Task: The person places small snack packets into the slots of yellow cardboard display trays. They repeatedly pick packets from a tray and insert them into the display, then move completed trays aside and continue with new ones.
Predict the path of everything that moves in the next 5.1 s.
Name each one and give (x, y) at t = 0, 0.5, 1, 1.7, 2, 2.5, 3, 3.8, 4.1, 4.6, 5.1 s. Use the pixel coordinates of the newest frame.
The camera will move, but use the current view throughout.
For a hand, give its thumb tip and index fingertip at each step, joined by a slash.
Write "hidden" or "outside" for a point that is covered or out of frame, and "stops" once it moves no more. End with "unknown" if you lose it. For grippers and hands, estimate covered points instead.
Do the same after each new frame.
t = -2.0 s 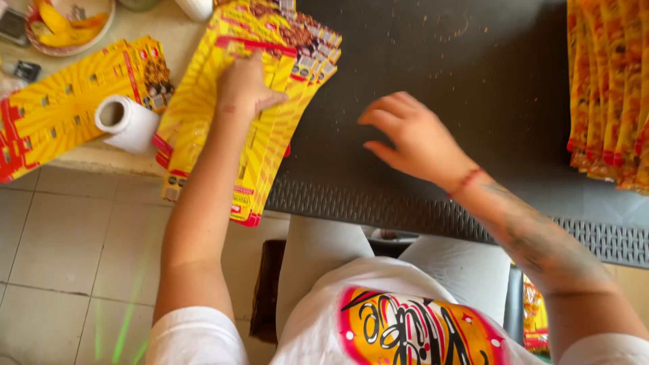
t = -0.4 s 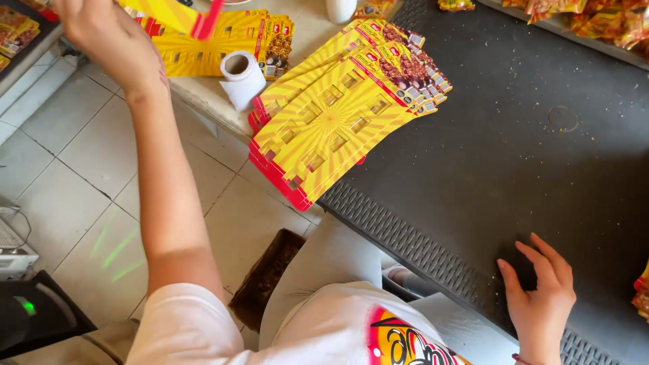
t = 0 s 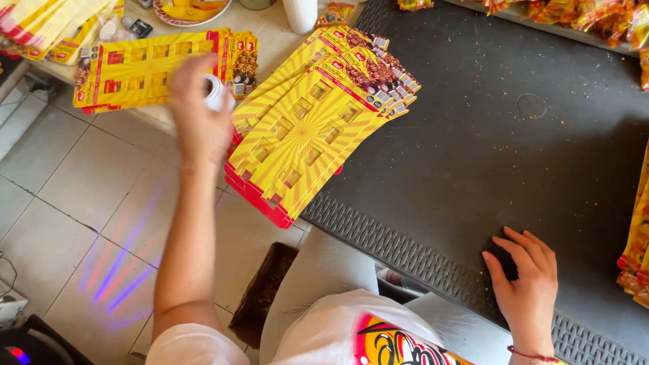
yellow slotted display card: (302, 137) (302, 137) (302, 130) (195, 99) (239, 100) (352, 103) (592, 103) (471, 150) stops
small orange snack packet: hidden hidden hidden hidden hidden hidden hidden hidden (648, 56) (432, 195) (441, 228)
left hand: (227, 82)/(219, 57) (397, 111)/(382, 75) (384, 94)/(379, 83) (167, 130)/(161, 103) unknown
right hand: (489, 251)/(495, 239) (454, 201)/(460, 181) (389, 124)/(400, 90) (379, 135)/(386, 101) (377, 137)/(386, 104) (422, 159)/(465, 106) (541, 182)/(553, 168) (603, 86)/(630, 81) (593, 69)/(632, 68) (426, 225)/(443, 206) (457, 220)/(461, 215)

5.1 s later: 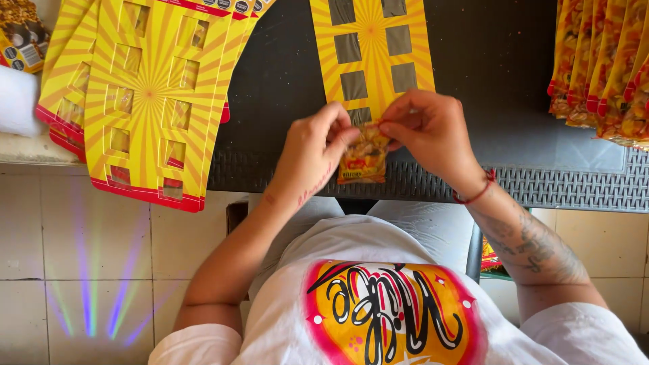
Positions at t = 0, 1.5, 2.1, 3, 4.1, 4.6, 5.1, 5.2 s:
small orange snack packet: (363, 155) (360, 140) stops
small orange snack packet: hidden outside outside (349, 101) (350, 95) stops
left hand: (359, 132)/(352, 132) outside outside (334, 81)/(333, 81) outside outside outside outside
right hand: (384, 128)/(386, 121) (388, 83)/(382, 72) outside (372, 68)/(363, 57) outside outside outside outside

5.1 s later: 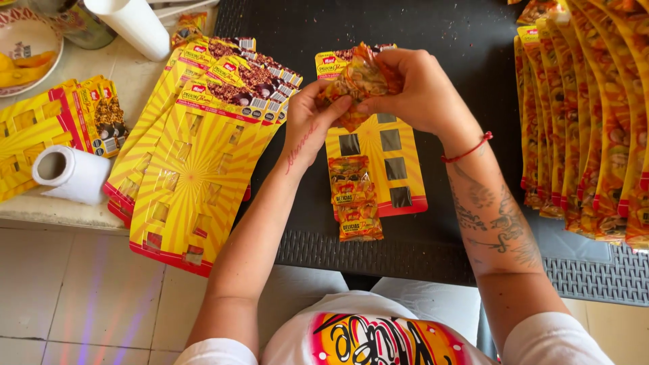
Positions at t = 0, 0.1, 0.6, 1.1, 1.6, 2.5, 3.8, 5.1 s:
small orange snack packet: (358, 87) (359, 88) (355, 81) (368, 86) (356, 103) (356, 100) (349, 152) (353, 170)
left hand: (349, 98)/(345, 88) (349, 98)/(341, 85) (357, 110)/(333, 77) (347, 102)/(348, 81) (342, 92)/(339, 102) (344, 98)/(330, 91) (332, 131)/(329, 119) (364, 111)/(361, 93)
right hand: (358, 110)/(381, 87) (359, 101)/(386, 87) (367, 69)/(369, 67) (380, 64)/(379, 67) (374, 89)/(377, 79) (370, 94)/(375, 77) (376, 117)/(376, 112) (397, 90)/(417, 85)

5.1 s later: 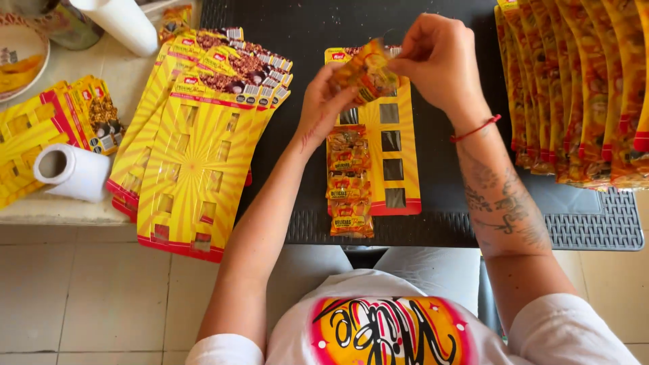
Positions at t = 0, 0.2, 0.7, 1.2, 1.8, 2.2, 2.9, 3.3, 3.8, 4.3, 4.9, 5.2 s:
small orange snack packet: (366, 73) (373, 86) (360, 104) (361, 99) (337, 73) (147, 89) (88, 66) stops
small orange snack packet: hidden hidden hidden hidden hidden hidden hidden outside (426, 63) (443, 43) (442, 42) (412, 67)
left hand: (358, 89)/(353, 72) (358, 87)/(354, 76) (356, 81)/(347, 63) (360, 93)/(336, 52) (330, 70)/(330, 72) (113, 74)/(119, 84) outside outside (415, 39)/(424, 38) (396, 28)/(404, 6) (394, 47)/(397, 16) (407, 89)/(401, 25)
right hand: (389, 66)/(408, 58) (389, 110)/(408, 66) (369, 85)/(373, 91) (371, 84)/(375, 85) (418, 61)/(419, 59) (426, 56)/(428, 60) (416, 65)/(418, 71) (417, 66)/(417, 72) (411, 69)/(425, 59) (431, 56)/(437, 53) (436, 53)/(441, 43) (409, 66)/(413, 59)

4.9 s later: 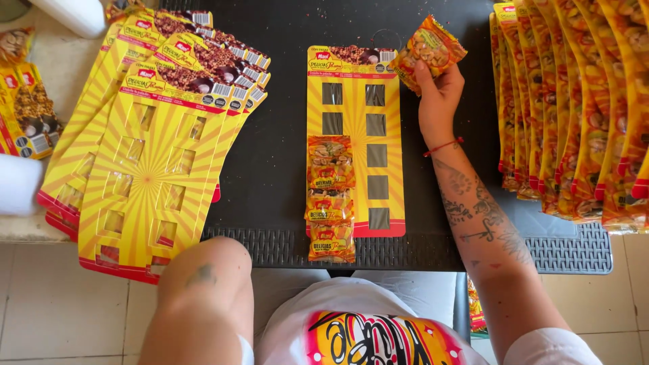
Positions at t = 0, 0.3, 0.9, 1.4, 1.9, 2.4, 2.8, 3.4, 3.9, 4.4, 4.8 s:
small orange snack packet: (428, 53) (400, 86) (331, 143) (329, 141) (327, 139) stops
small orange snack packet: hidden hidden hidden hidden outside (335, 62) (347, 73) (337, 85) (329, 104) hidden hidden
left hand: (381, 82)/(388, 46) (391, 115)/(389, 45) (314, 118)/(316, 115) (386, 162)/(377, 117) (387, 153)/(390, 101) (351, 91)/(336, 66) (349, 96)/(345, 69) (330, 73)/(322, 49) (316, 82)/(304, 52) (366, 123)/(360, 85) (364, 145)/(365, 94)
right hand: (420, 62)/(426, 52) (393, 81)/(397, 73) (344, 122)/(344, 118) (374, 33)/(381, 19) outside (343, 76)/(354, 19) (336, 85)/(342, 27) (337, 87)/(341, 70) (340, 91)/(342, 86) (416, 15)/(444, 2) (467, 11)/(463, 12)

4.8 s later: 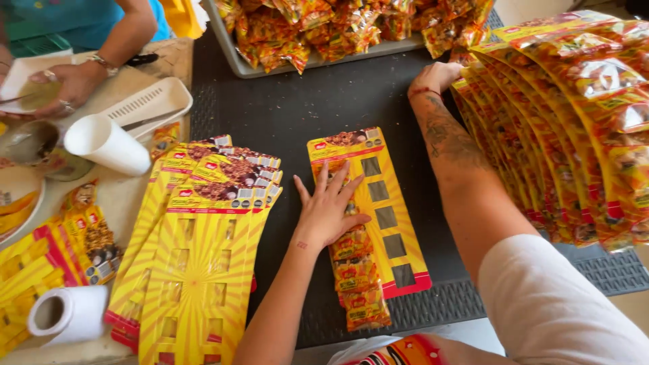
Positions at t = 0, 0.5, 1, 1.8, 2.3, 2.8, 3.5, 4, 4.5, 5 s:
small orange snack packet: hidden (389, 100) (372, 178) (400, 290) stops
small orange snack packet: hidden hidden hidden hidden hidden (295, 58) (379, 151) (392, 202) (386, 221) (391, 250)
left hand: (372, 216)/(362, 174) (363, 216)/(350, 170) (381, 183)/(368, 161) (381, 266)/(377, 264) (373, 252)/(369, 248) (311, 76)/(294, 76) (356, 149)/(362, 157) (391, 203)/(378, 177) (384, 202)/(377, 206) (366, 235)/(364, 241)
right hand: (429, 84)/(427, 86) (383, 112)/(394, 102) (368, 208)/(381, 146) (407, 270)/(405, 264) (388, 256)/(389, 244) (388, 223)/(403, 224) (412, 183)/(407, 161) (388, 198)/(394, 184) (393, 201)/(394, 189) (393, 222)/(393, 209)

